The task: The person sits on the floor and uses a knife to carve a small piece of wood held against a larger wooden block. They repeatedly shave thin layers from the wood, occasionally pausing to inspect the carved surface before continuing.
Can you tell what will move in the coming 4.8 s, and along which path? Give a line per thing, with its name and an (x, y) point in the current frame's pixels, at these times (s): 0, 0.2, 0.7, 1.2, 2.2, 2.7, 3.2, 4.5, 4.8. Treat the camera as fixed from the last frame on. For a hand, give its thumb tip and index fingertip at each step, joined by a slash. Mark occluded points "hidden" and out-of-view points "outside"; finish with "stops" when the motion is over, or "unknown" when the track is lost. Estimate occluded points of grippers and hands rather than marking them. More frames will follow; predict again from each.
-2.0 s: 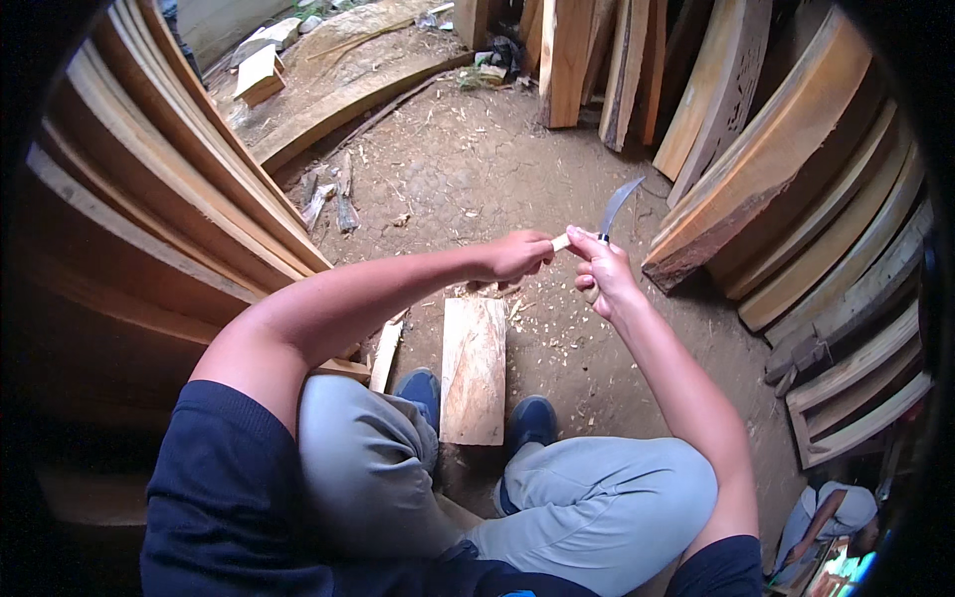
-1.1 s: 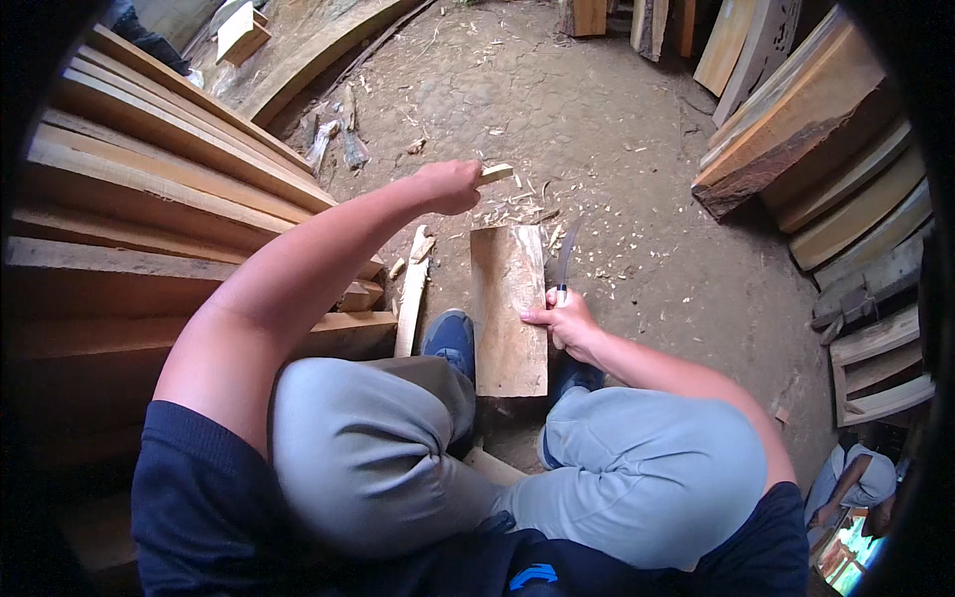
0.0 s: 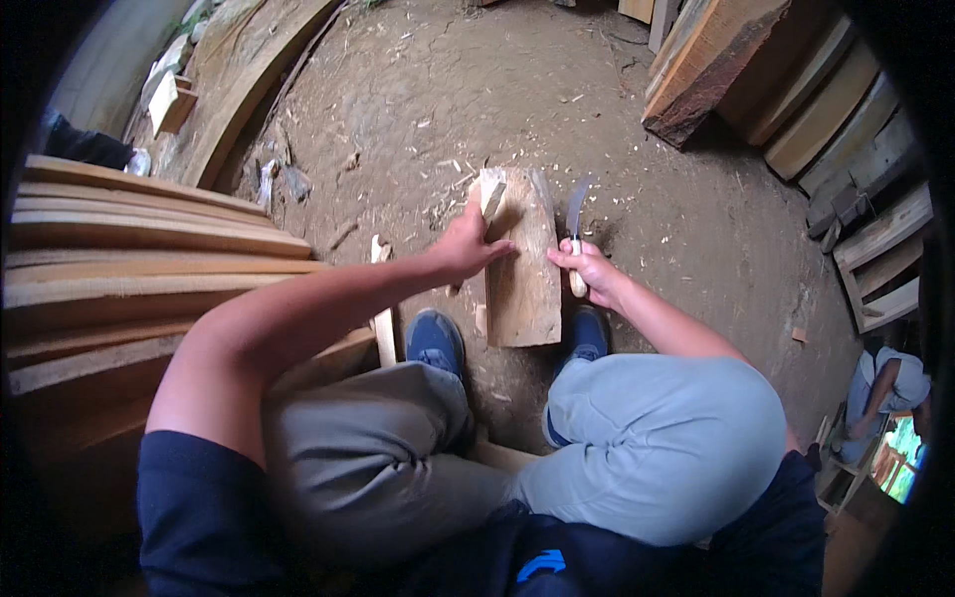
curved-blade knife: (575, 236) (591, 229) (601, 225) (567, 224) (560, 187) (736, 239) (835, 227) (893, 193) (729, 219)
small wooden stick: (486, 216) (482, 216) (478, 218) (474, 219) (425, 233) (415, 43) (401, 131) (99, 250) (300, 208)
wooden block with short legs: (522, 257) (529, 257) (515, 238) (509, 237) (522, 241) (527, 249) stops
left hand: (515, 245)/(479, 221) (522, 241)/(481, 208) (507, 219)/(478, 195) (504, 223)/(475, 210) (463, 241)/(454, 234) (433, 79)/(403, 70) (414, 195)/(386, 155) (113, 169)/(153, 156) (394, 173)/(349, 169)
right hand: (551, 253)/(568, 252) (569, 237)/(580, 242) (571, 238)/(582, 243) (541, 236)/(547, 250) (530, 223)/(555, 217) (695, 241)/(706, 246) (817, 197)/(829, 206) (846, 171)/(837, 162) (703, 183)/(713, 195)

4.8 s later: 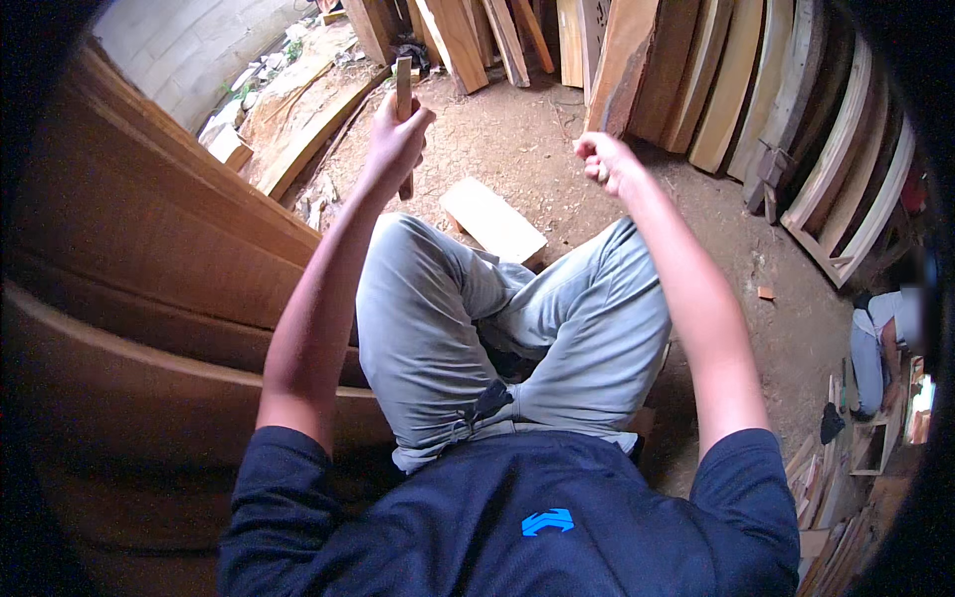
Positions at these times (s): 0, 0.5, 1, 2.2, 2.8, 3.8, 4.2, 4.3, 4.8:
curved-blade knife: (600, 155) (601, 166) (591, 174) (546, 231) (549, 231) (535, 257) (531, 266) stops
small wooden stick: (404, 119) (462, 191) (461, 207) (446, 248) (462, 247) (497, 298) stops
left hand: (432, 110)/(420, 111) (476, 172)/(470, 178) (467, 184)/(469, 194) (466, 228)/(458, 240) (473, 235)/(465, 242) (507, 269)/(509, 281) stops
right hand: (577, 141)/(584, 145) (574, 172)/(586, 177) (565, 173)/(579, 179) (528, 256)/(548, 253) (531, 257)/(548, 260) (548, 265)/(563, 277) (546, 271)/(560, 285) stops

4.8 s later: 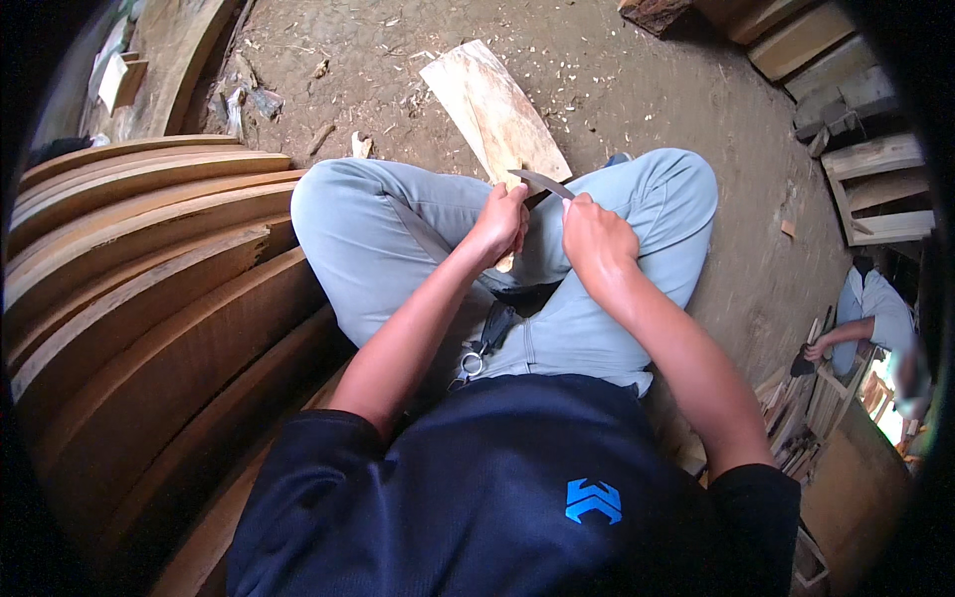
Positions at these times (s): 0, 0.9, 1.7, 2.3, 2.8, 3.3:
curved-blade knife: (554, 187) (543, 173) (545, 167) (557, 170) (552, 174) (542, 173)
small wooden stick: (512, 224) (506, 215) (508, 205) (501, 219) stops
right hand: (569, 204)/(586, 220) (558, 207)/(562, 206) (570, 188)/(571, 183) (585, 185)/(599, 197) (571, 185)/(590, 201) (555, 189)/(567, 203)

